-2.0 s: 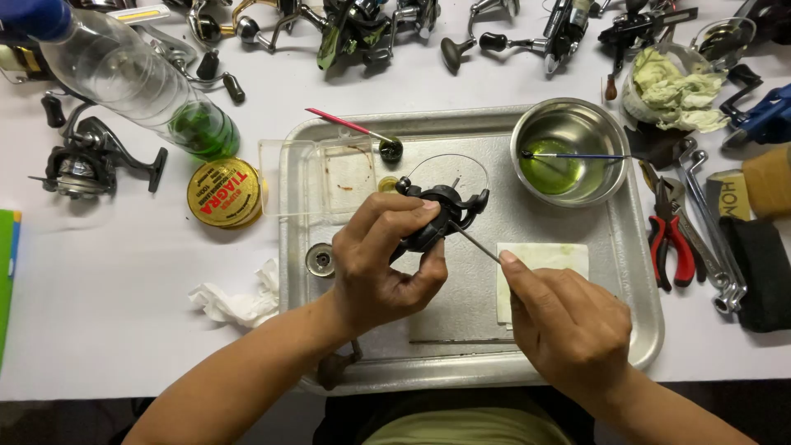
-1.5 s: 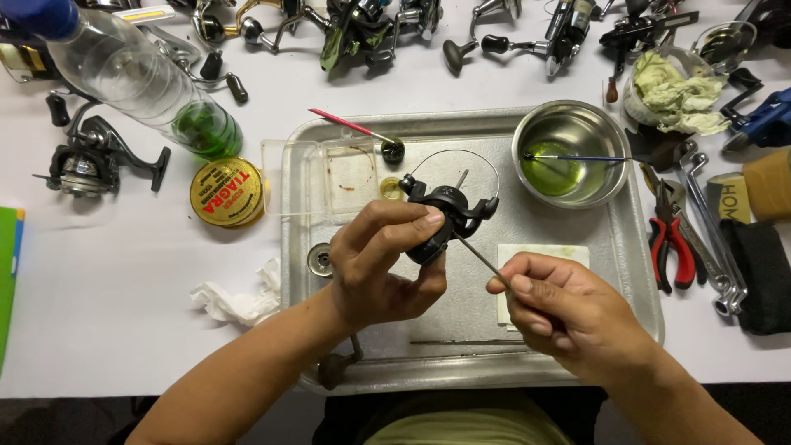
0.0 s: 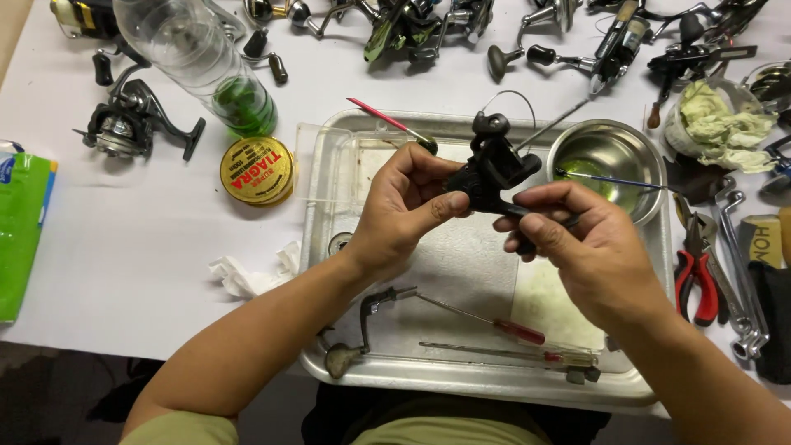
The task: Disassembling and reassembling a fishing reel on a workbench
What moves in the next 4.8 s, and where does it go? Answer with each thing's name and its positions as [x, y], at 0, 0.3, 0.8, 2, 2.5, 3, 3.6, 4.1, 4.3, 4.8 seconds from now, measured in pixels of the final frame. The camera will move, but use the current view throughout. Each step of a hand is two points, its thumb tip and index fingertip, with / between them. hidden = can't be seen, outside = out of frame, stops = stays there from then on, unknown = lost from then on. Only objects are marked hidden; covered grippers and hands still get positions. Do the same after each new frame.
black spinning reel body: [489, 176] [514, 186] [536, 192] [529, 214] [514, 230] [509, 229] [509, 217] [518, 215] [516, 213] [522, 207]
reel crank handle with knob: [365, 325] [365, 325] [365, 325] [378, 303] [406, 294] [454, 278] [493, 267] [480, 269] [497, 264] [475, 267]
left hand: [462, 202]/[449, 177] [432, 184]/[433, 177] [308, 186]/[332, 192] [381, 313]/[368, 301] [422, 294]/[413, 268] [456, 274]/[453, 264] [475, 265]/[478, 270] [484, 267]/[476, 258] [484, 262]/[481, 272] [486, 264]/[469, 258]
right hand: [527, 220]/[521, 201] [580, 195]/[569, 191] [613, 209]/[607, 211] [602, 216]/[590, 223] [587, 227]/[576, 235] [570, 238]/[563, 242] [547, 250]/[546, 250] [558, 247]/[554, 251] [552, 251]/[551, 257] [567, 249]/[563, 247]

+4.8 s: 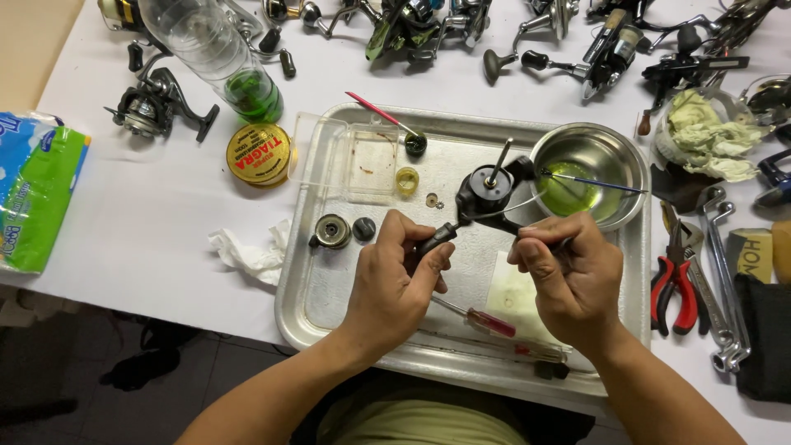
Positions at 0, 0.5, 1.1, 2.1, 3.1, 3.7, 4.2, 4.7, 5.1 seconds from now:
black spinning reel body: [489, 198] [483, 195] [492, 188] [446, 214] [185, 205] [349, 207] [454, 186] [465, 196] [461, 202]
reel crank handle with knob: [428, 244] [423, 237] [444, 228] [406, 248] [146, 297] [284, 278] [382, 235] [387, 236] [381, 240]
small black handle screw cap: [314, 241] [314, 241] [314, 241] [314, 241] hidden [450, 224] [504, 198] [497, 209] [493, 215]
left hand: [448, 247]/[434, 242] [441, 238]/[425, 236] [457, 237]/[434, 236] [453, 252]/[449, 202] [180, 221]/[211, 181] [340, 225]/[374, 186] [447, 195]/[476, 196] [452, 209]/[466, 215] [449, 218]/[477, 205]
right hand: [527, 240]/[527, 239] [514, 254]/[527, 250] [537, 243]/[526, 256] [453, 312]/[461, 310] [289, 231]/[302, 228] [444, 216]/[446, 210] [496, 215]/[509, 194] [484, 222]/[498, 213] [482, 225]/[497, 220]

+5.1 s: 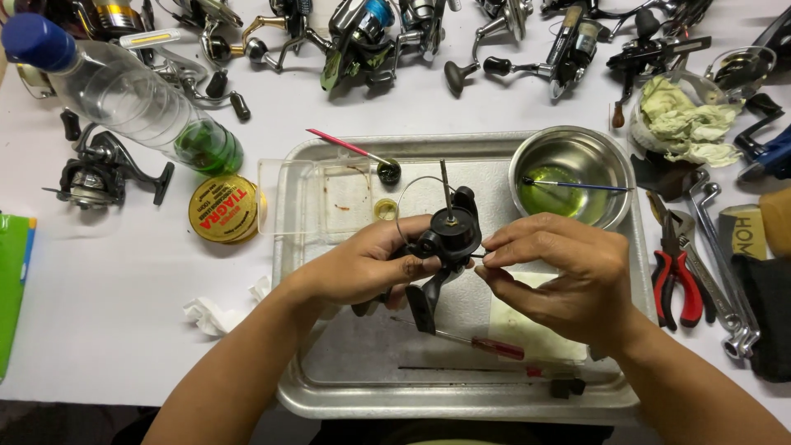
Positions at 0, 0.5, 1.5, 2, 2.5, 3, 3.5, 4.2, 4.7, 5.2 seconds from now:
black spinning reel body: [447, 242] [445, 238] [446, 241] [446, 244] [442, 236] [443, 232] stops
small black handle screw cap: [484, 257] [483, 257] [481, 257] [478, 256] [478, 251] [479, 244] [479, 247] [477, 237] [480, 236] [484, 240]
left hand: [438, 265]/[465, 241] [436, 259]/[465, 236] [439, 260]/[465, 241] [438, 267]/[456, 248] [434, 261]/[456, 234] [434, 254]/[460, 237] [438, 260]/[462, 238] [438, 248]/[458, 232] [439, 249]/[454, 210] [433, 248]/[456, 200]
right hand: [474, 270]/[489, 263] [472, 271]/[487, 264] [470, 272]/[487, 264] [471, 267]/[486, 249] [473, 265]/[481, 241] [473, 251]/[477, 233] [471, 259]/[480, 233] [475, 244]/[478, 215] [475, 245]/[478, 220] [479, 253]/[486, 226]

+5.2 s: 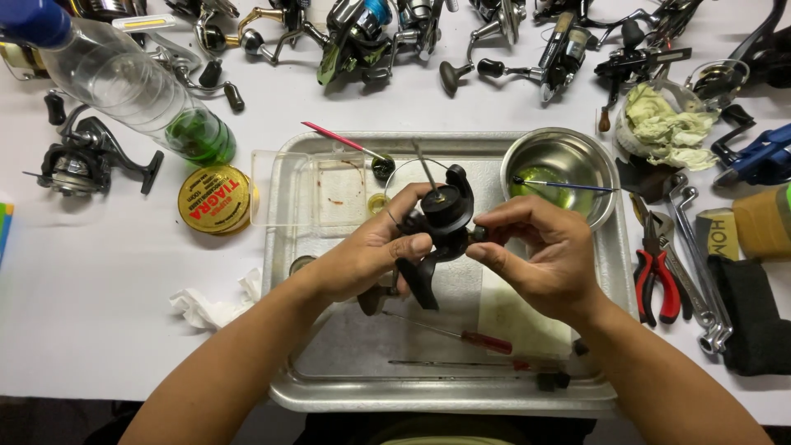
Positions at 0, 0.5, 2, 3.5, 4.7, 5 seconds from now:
small black handle screw cap: [478, 234] [474, 235] [478, 235] [475, 238] [471, 247] [471, 249]
left hand: [429, 240]/[451, 194] [438, 246]/[442, 209] [445, 236]/[448, 203] [444, 235]/[444, 207] [442, 239]/[442, 214] [442, 242]/[442, 217]
right hand: [473, 246]/[480, 220] [462, 250]/[470, 217] [481, 237]/[485, 217] [476, 246]/[486, 223] [467, 265]/[480, 230] [470, 262]/[480, 232]

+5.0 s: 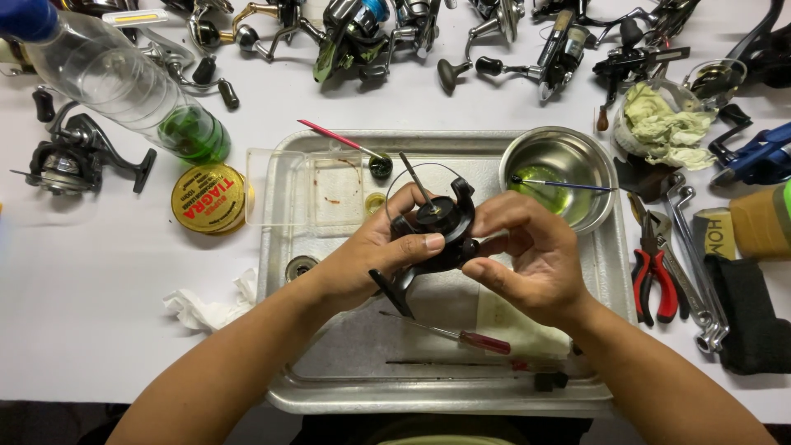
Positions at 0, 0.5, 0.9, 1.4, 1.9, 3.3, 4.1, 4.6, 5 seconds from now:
small black handle screw cap: [470, 248] [467, 249] [470, 253] [468, 252] [466, 256] [467, 263] stops
left hand: [440, 242]/[440, 217] [443, 249]/[443, 220] [443, 246]/[443, 218] [446, 249]/[445, 219] [443, 247]/[445, 220] [447, 254]/[450, 229] [446, 252]/[445, 230] [450, 262]/[450, 235] [446, 257]/[447, 230]
right hand: [468, 262]/[479, 231] [467, 262]/[482, 242] [469, 266]/[478, 236] [463, 265]/[477, 242] [464, 264]/[470, 243] [477, 246]/[476, 225] [473, 248]/[479, 229] [465, 268]/[491, 245] [470, 249]/[498, 241]

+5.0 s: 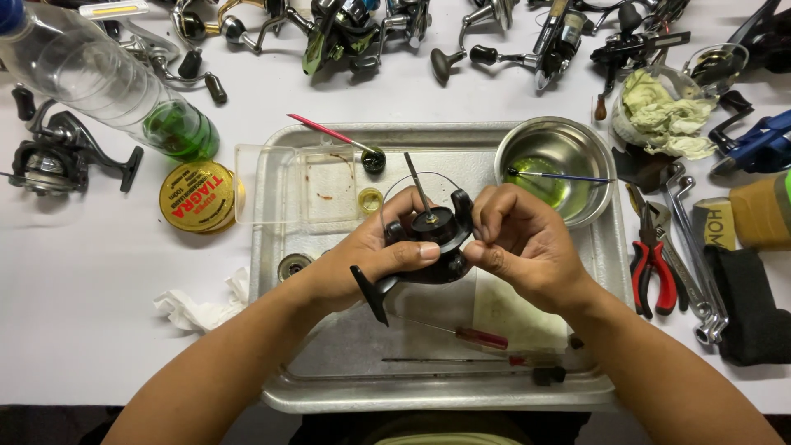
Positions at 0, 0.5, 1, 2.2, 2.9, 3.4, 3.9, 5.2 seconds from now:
black spinning reel body: [431, 237] [432, 239] [436, 242] [438, 243] [436, 240] [425, 222] [428, 223] [429, 214]
small black handle screw cap: [457, 262] [458, 265] [458, 268] [470, 261] [468, 260] [450, 241] [460, 234] hidden
left hand: [439, 254]/[440, 226] [439, 258]/[442, 230] [442, 260]/[442, 232] [442, 261]/[438, 232] [443, 257]/[440, 231] [439, 235]/[433, 213] [443, 241]/[433, 200] [430, 221]/[415, 159]
right hand: [463, 246]/[493, 238] [458, 279]/[488, 246] [462, 252]/[495, 245] [454, 276]/[494, 245] [453, 269]/[494, 246] [441, 245]/[452, 230] [454, 236]/[462, 226] [416, 296]/[406, 282]

